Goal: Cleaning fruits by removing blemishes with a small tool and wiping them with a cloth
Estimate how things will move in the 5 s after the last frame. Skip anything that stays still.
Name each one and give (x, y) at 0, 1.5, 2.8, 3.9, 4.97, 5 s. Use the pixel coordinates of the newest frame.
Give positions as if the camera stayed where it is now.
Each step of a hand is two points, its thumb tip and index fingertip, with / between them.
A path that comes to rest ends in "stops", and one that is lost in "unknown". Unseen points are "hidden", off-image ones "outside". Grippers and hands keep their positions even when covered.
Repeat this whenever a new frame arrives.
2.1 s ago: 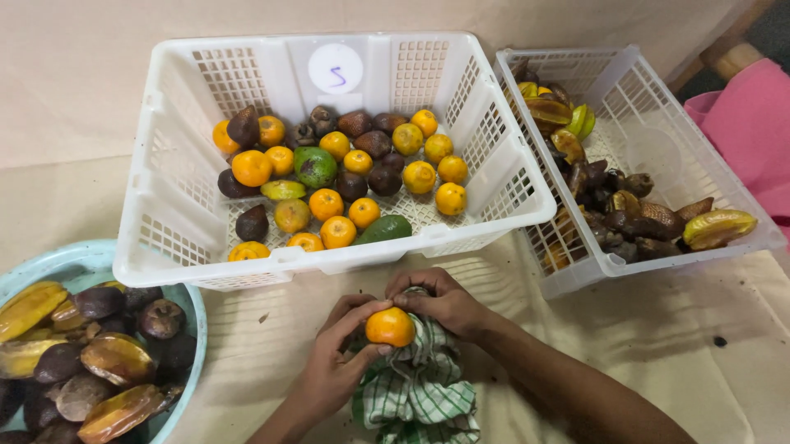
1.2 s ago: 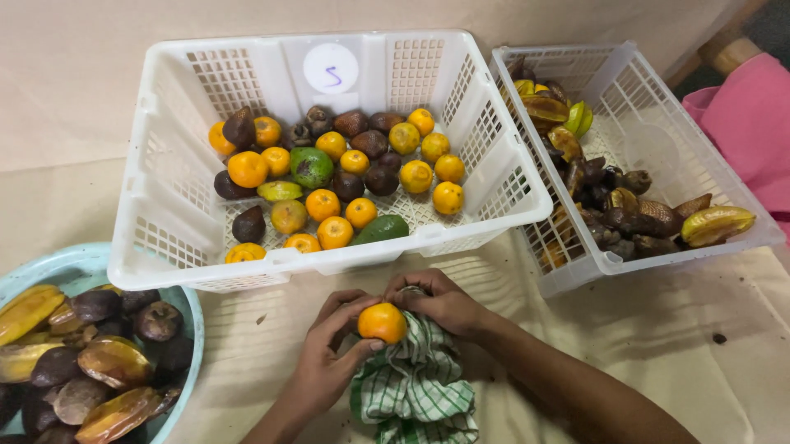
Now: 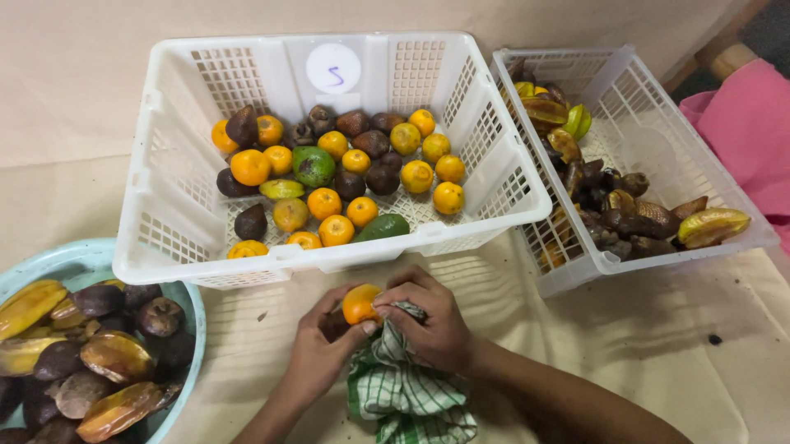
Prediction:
green and white checked cloth: (407, 382) (401, 386) (399, 392) (402, 394) stops
left hand: (374, 326)/(365, 288) (363, 305)/(355, 271) (367, 300)/(359, 275) (354, 303)/(353, 275) (351, 305)/(341, 289) (350, 304)/(340, 288)
right hand: (384, 306)/(377, 301) (370, 315)/(370, 305) (381, 302)/(373, 293) (381, 307)/(374, 303) (376, 332)/(360, 326) (376, 338)/(361, 331)

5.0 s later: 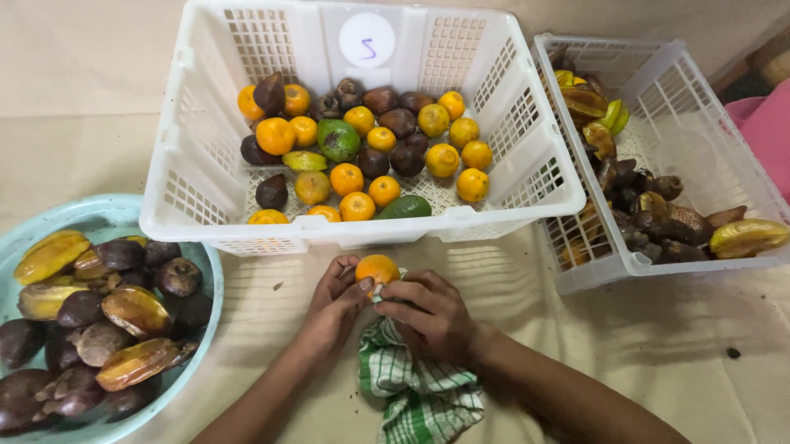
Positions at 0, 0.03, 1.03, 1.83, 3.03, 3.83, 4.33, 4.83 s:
orange tangerine: (377, 271) (377, 271) (387, 300) (397, 293) (393, 289) stops
left hand: (371, 282)/(361, 265) (369, 281)/(360, 264) (400, 324)/(363, 299) (400, 314)/(387, 278) (399, 319)/(383, 272) (398, 318)/(386, 272) (409, 328)/(381, 263) (395, 317)/(380, 271)
right hand: (397, 310)/(381, 303) (396, 316)/(381, 308) (419, 307)/(398, 270) (398, 325)/(401, 273) (412, 316)/(410, 259) (401, 326)/(399, 274) (409, 313)/(407, 264) (408, 328)/(413, 260)

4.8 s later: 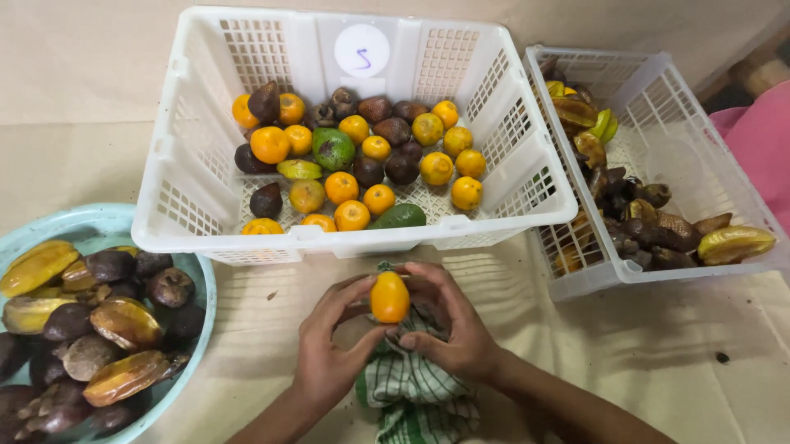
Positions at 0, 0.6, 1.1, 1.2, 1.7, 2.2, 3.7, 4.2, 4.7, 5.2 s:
orange tangerine: (390, 297) (391, 282) (385, 284) (385, 284) (390, 290) (391, 283) (299, 108) stops
left hand: (390, 326)/(375, 280) (389, 317)/(365, 267) (385, 313)/(370, 270) (382, 311)/(366, 267) (388, 319)/(379, 280) (388, 315)/(374, 278) (396, 324)/(395, 313) (391, 318)/(394, 307) (390, 319)/(394, 311) (384, 316)/(387, 305)
right hand: (404, 337)/(408, 269) (399, 308)/(402, 259) (397, 316)/(400, 260) (402, 311)/(403, 261) (405, 294)/(392, 262) (399, 306)/(398, 264) (286, 419)/(256, 360) outside (706, 175)/(694, 167) (668, 170)/(644, 160)

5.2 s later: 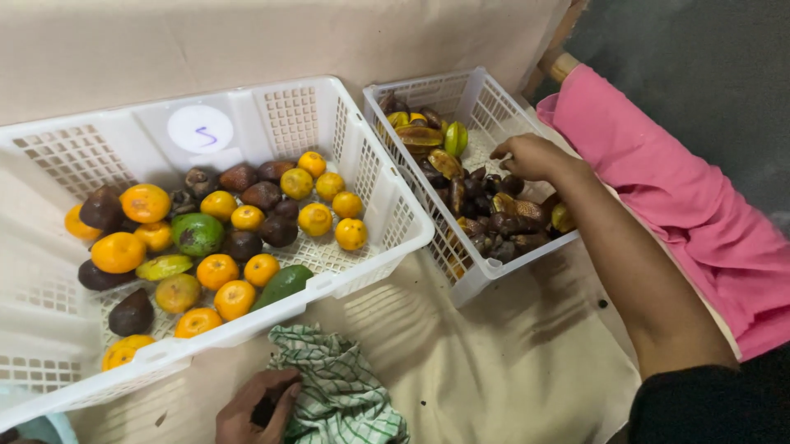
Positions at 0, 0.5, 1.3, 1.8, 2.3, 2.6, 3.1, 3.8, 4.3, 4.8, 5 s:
green and white checked cloth: (333, 395) (333, 395) (333, 395) (333, 395) (333, 395) (333, 395) (333, 395) (334, 431) (335, 426) stops
dark brown salak fruit: hidden hidden hidden (476, 172) (464, 174) (325, 344) (276, 390) (253, 383) stops
left hand: (296, 387)/(296, 374) (293, 386)/(293, 373) (294, 386)/(294, 373) (294, 383)/(294, 373) (298, 383)/(299, 372) (299, 395)/(283, 364) (289, 400)/(272, 372) (248, 393)/(253, 367) (245, 391)/(250, 366) stops
right hand: (509, 163)/(491, 158) (487, 178)/(466, 179) (493, 161)/(467, 150) (488, 183)/(466, 172) (459, 198)/(460, 166) (332, 362)/(320, 333) (285, 414)/(269, 370) (303, 381)/(302, 349) (319, 362)/(301, 334) (309, 379)/(307, 345) (315, 379)/(315, 357)

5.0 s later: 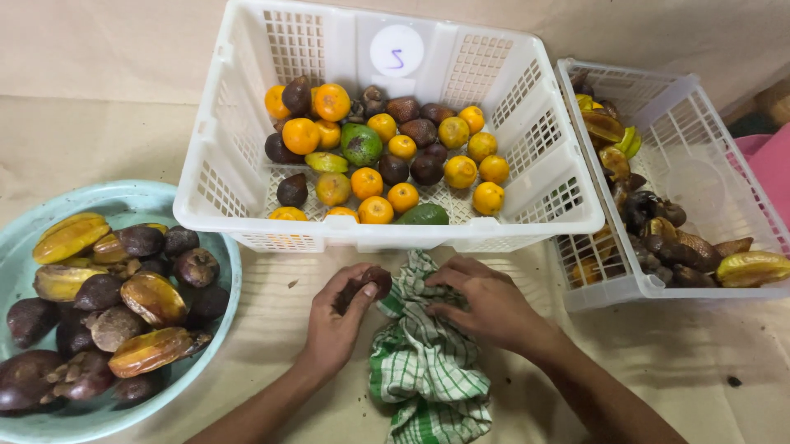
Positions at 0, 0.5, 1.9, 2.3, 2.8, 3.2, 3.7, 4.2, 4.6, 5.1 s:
green and white checked cloth: (427, 359) (423, 339) (412, 356) (407, 364) (414, 365) (410, 371) (421, 361) (420, 361) (410, 375) (412, 376)
dark brown salak fruit: (375, 284) (374, 282) (369, 284) (378, 287) (385, 305) (385, 299) (395, 307) stops
left hand: (369, 285)/(376, 269) (365, 278)/(379, 271) (355, 273)/(388, 271) (367, 282)/(393, 276) (392, 306)/(409, 292) (377, 293)/(404, 281) (394, 309)/(407, 280) (391, 305)/(409, 281) (382, 300)/(410, 279) (386, 299)/(416, 286)
right hand: (429, 308)/(431, 290) (438, 295)/(454, 299) (426, 310)/(425, 299) (383, 346)/(391, 315) (411, 304)/(406, 296) (414, 315)/(409, 295) (422, 281)/(416, 275) (427, 277)/(423, 273) (412, 315)/(406, 308) (406, 330)/(398, 326)

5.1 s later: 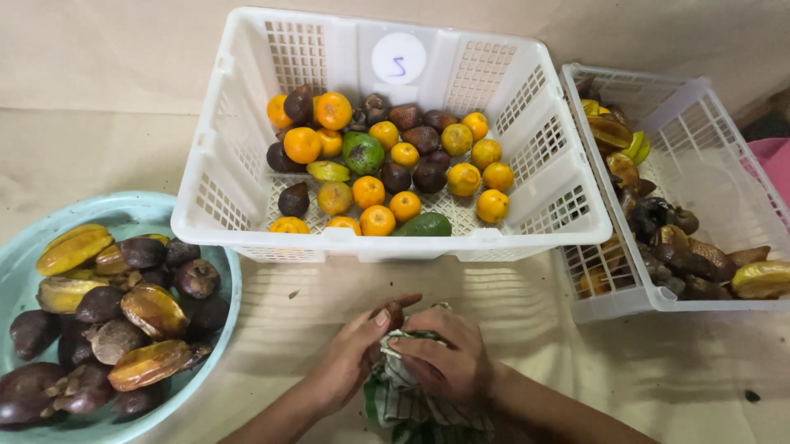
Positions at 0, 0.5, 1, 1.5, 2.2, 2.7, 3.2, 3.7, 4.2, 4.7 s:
green and white checked cloth: (412, 392) (422, 386) (420, 384) (416, 388) (426, 381) (417, 384) (423, 372) (420, 377) (417, 382) (418, 385)
dark brown salak fruit: (391, 319) (386, 318) (383, 301) (377, 290) (403, 314) (395, 303) (386, 296) (396, 311) (390, 296) (399, 303)
left hand: (386, 313)/(417, 299) (377, 305)/(413, 312) (376, 301)/(394, 279) (359, 286)/(390, 283) (399, 317)/(413, 304) (396, 317)/(402, 296) (386, 305)/(386, 290) (396, 319)/(404, 299) (388, 310)/(389, 296) (387, 313)/(398, 290)
right hand: (406, 346)/(397, 341) (422, 314)/(428, 307) (430, 317)/(425, 312) (418, 324)/(411, 321) (429, 292)/(424, 289) (419, 321)/(413, 312) (436, 302)/(437, 294) (420, 303)/(415, 297) (421, 321)/(410, 313) (423, 323)/(416, 313)

